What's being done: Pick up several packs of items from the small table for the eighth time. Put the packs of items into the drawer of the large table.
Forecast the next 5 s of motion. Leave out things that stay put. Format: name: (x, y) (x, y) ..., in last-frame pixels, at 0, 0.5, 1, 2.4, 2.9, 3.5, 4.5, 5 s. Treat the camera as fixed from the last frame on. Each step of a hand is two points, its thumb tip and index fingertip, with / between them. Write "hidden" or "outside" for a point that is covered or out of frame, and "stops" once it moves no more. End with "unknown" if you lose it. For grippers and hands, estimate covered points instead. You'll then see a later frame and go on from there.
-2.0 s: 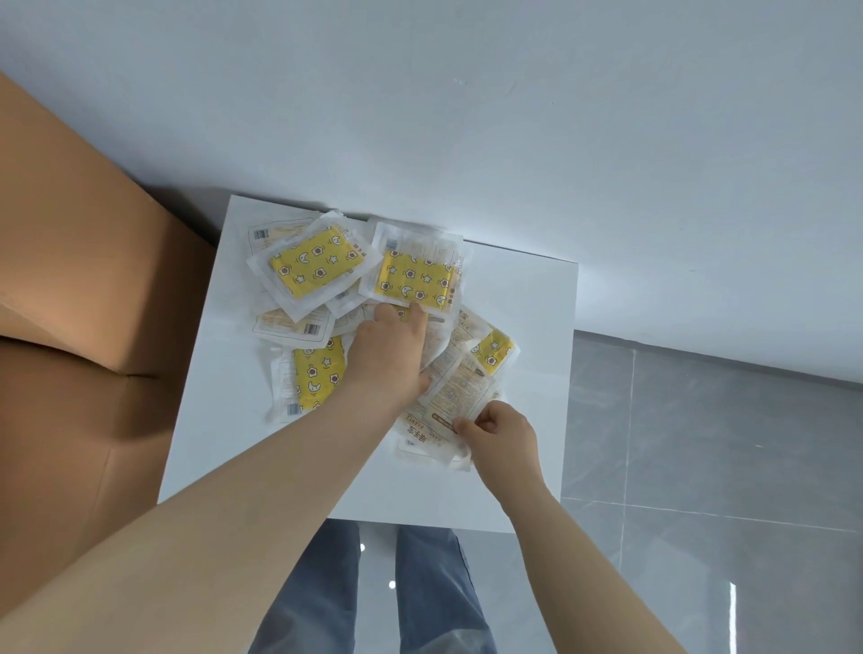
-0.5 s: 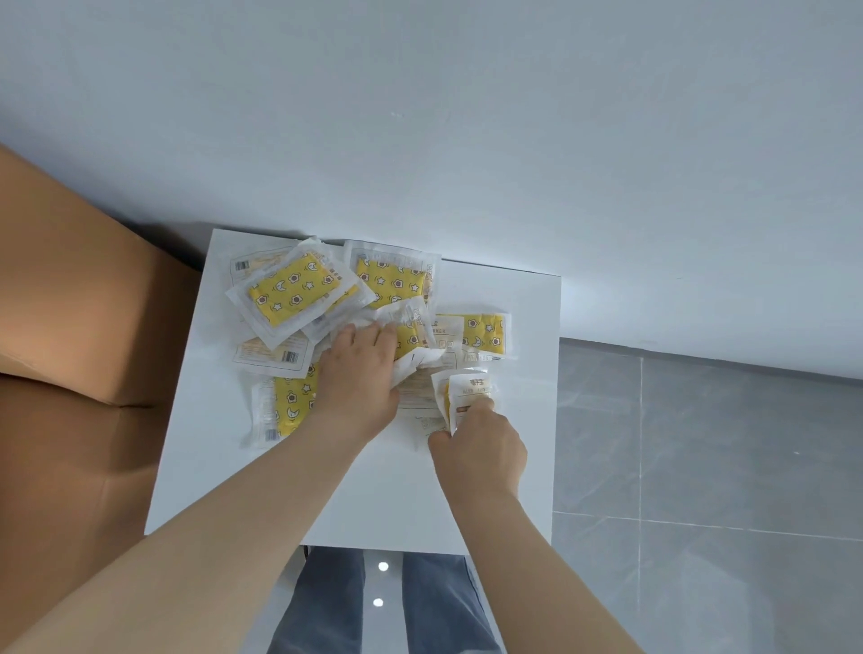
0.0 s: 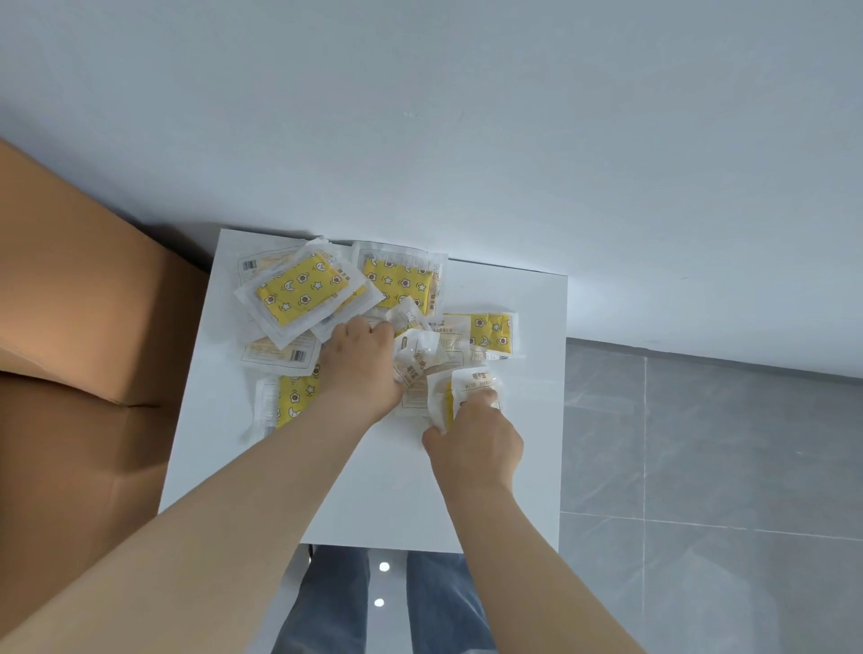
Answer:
bunch of white printed packs: (409, 347) (387, 385) (337, 396) hidden hidden hidden hidden hidden
bunch of beige-label packs with yellow edge: (461, 396) (502, 390) (433, 381) hidden hidden hidden hidden hidden
left hand: (399, 379)/(383, 340) (395, 394)/(370, 351) (339, 399)/(315, 389) unknown
right hand: (441, 424)/(494, 390) (509, 399)/(514, 410) (433, 382)/(458, 366) unknown

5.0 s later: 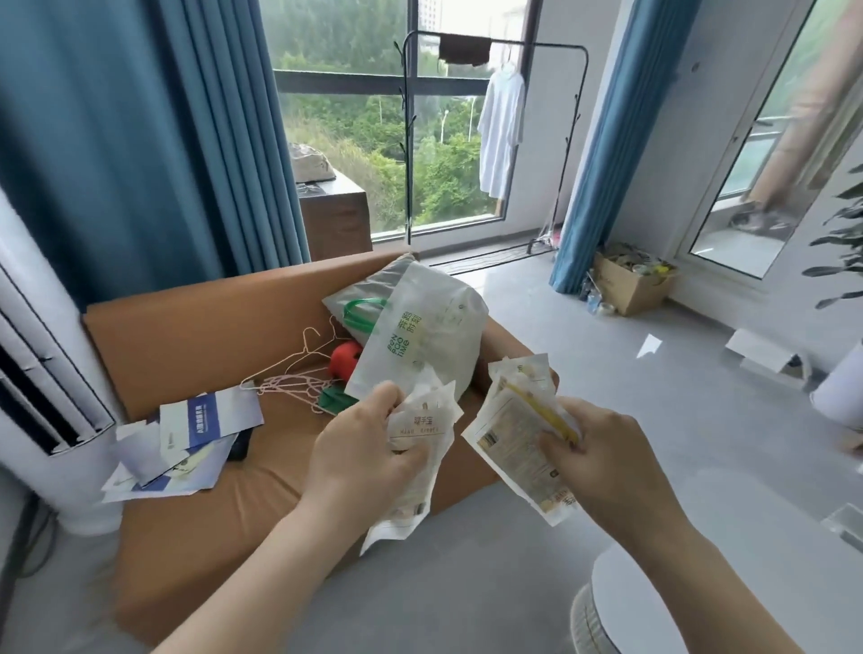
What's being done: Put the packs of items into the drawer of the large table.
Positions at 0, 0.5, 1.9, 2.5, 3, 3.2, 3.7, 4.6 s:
bunch of white printed packs: (415, 452) (480, 343) (691, 298) (795, 313) (861, 311) outside outside outside
bunch of beige-label packs with yellow edge: (526, 437) (554, 369) (727, 330) (821, 341) outside outside outside outside
left hand: (420, 440)/(399, 424) (483, 341)/(474, 325) (697, 290)/(700, 283) (804, 305)/(809, 300) outside outside outside outside
right hand: (548, 439)/(537, 439) (562, 359)/(561, 359) (736, 320)/(735, 320) (836, 340)/(843, 332) outside outside outside outside

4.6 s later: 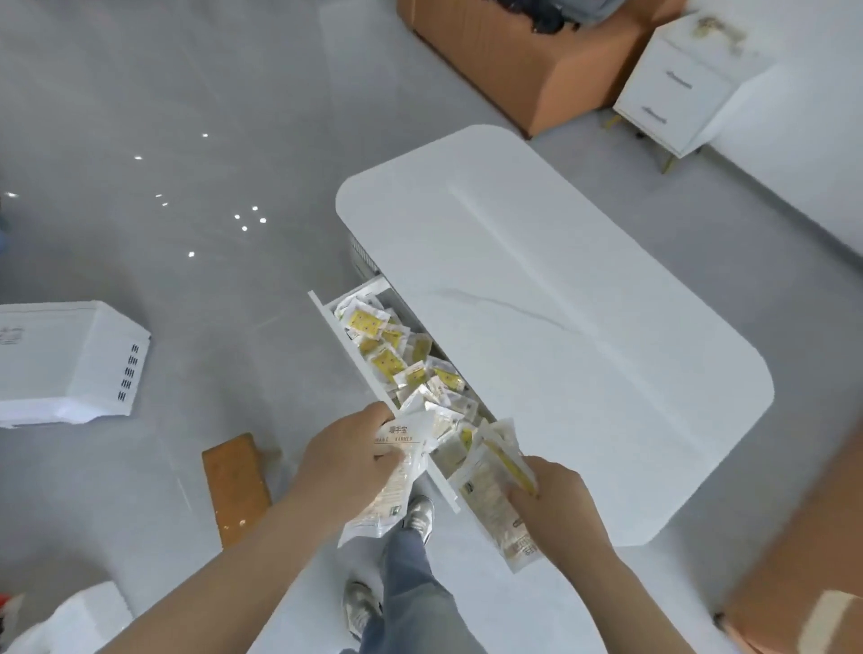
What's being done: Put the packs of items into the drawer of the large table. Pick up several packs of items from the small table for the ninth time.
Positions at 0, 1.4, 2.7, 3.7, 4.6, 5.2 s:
bunch of white printed packs: (394, 468) (360, 336) (364, 263) hidden hidden hidden
bunch of beige-label packs with yellow edge: (499, 491) (402, 341) (409, 314) hidden hidden hidden
left hand: (399, 438)/(393, 422) (362, 319)/(361, 309) (400, 288)/(401, 281) outside outside outside
right hand: (511, 487)/(512, 489) (411, 343)/(409, 343) (433, 315)/(438, 306) outside outside outside

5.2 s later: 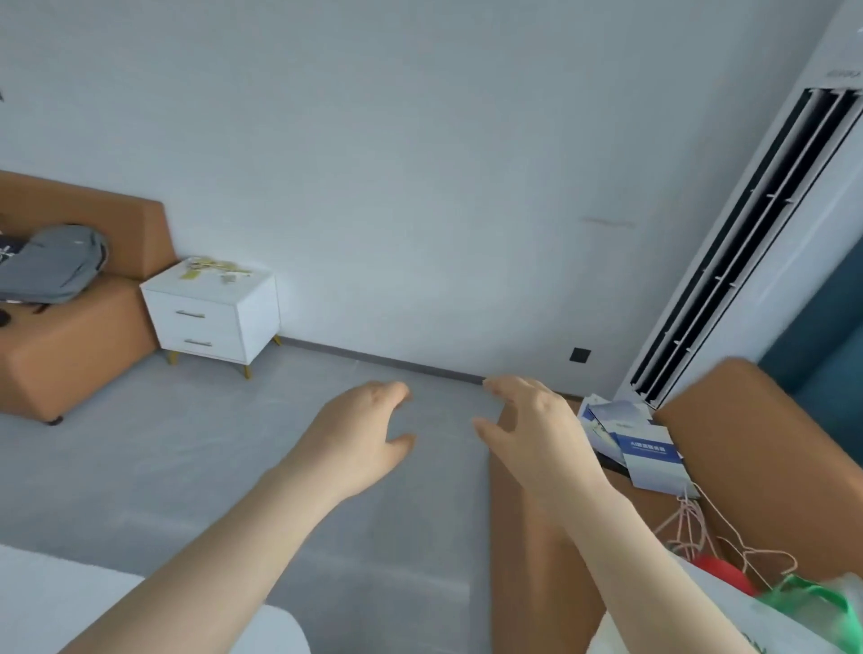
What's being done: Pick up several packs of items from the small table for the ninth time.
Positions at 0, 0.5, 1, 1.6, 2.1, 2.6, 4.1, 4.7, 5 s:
left hand: (417, 428)/(412, 392) (374, 299)/(369, 281) (352, 250)/(346, 241) (253, 217)/(247, 209) (214, 202)/(210, 197) (182, 198)/(179, 196) (196, 262)/(195, 249) (194, 280)/(194, 270) (197, 262)/(187, 261)
right hand: (480, 415)/(484, 375) (403, 292)/(407, 273) (377, 242)/(376, 229) (279, 214)/(280, 205) (242, 200)/(244, 196) (214, 199)/(218, 196) (217, 263)/(239, 257) (219, 279)/(237, 267) (217, 278)/(238, 272)

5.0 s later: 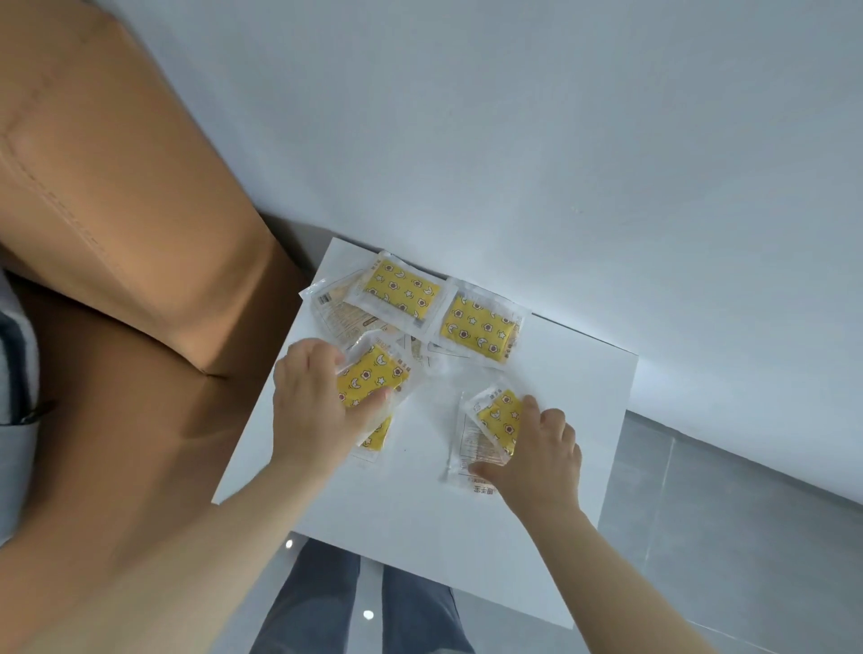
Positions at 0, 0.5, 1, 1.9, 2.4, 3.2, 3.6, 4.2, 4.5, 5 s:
thick bunch of yellow patterned packs: (369, 382) (374, 387) (377, 402) (357, 502) (314, 470) (293, 460) (359, 438) (355, 456) (337, 458) outside
small bunch of yellow and beige packs: (491, 432) (480, 427) (477, 433) (513, 480) (499, 475) (446, 443) (463, 446) (481, 459) (517, 493) outside
left hand: (389, 390)/(343, 368) (390, 400)/(327, 383) (384, 365)/(331, 369) (385, 457)/(359, 477) (334, 453)/(295, 442) (313, 439)/(303, 427) (371, 415)/(346, 392) (365, 432)/(340, 417) (344, 434)/(327, 405) unknown
right hand: (468, 459)/(527, 397) (461, 407)/(515, 408) (461, 441)/(494, 431) (510, 482)/(523, 474) (493, 478)/(505, 470) (433, 441)/(447, 434) (450, 444)/(463, 436) (472, 458)/(486, 451) (506, 494)/(525, 489) unknown

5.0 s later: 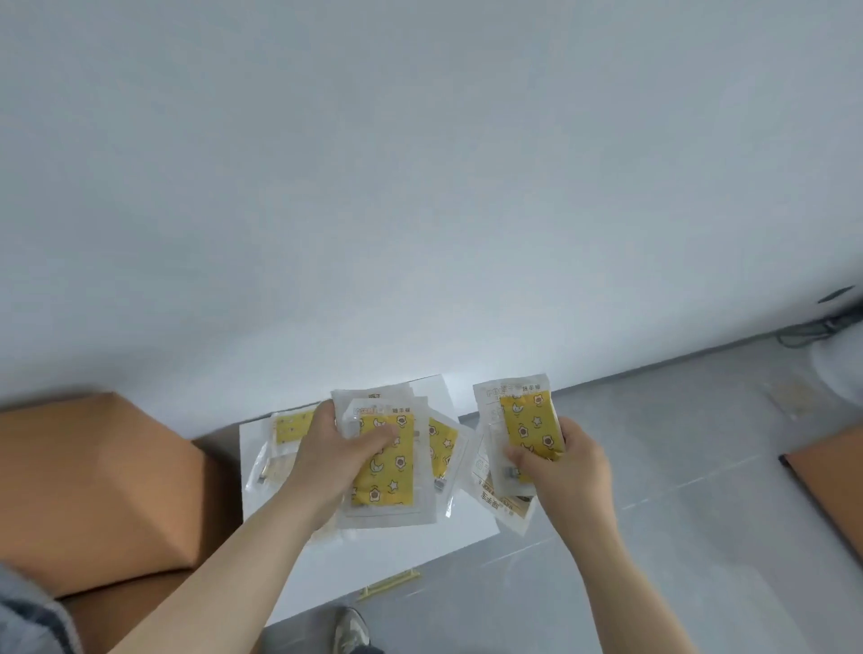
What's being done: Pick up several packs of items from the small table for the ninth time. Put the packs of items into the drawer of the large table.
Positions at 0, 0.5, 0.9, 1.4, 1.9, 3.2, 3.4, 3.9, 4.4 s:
thick bunch of yellow patterned packs: (390, 460) outside outside outside outside hidden hidden hidden hidden
small bunch of yellow and beige packs: (516, 444) outside outside outside hidden hidden hidden hidden hidden
left hand: (399, 429)/(371, 409) outside outside outside unknown
right hand: (511, 449)/(523, 440) outside outside outside unknown

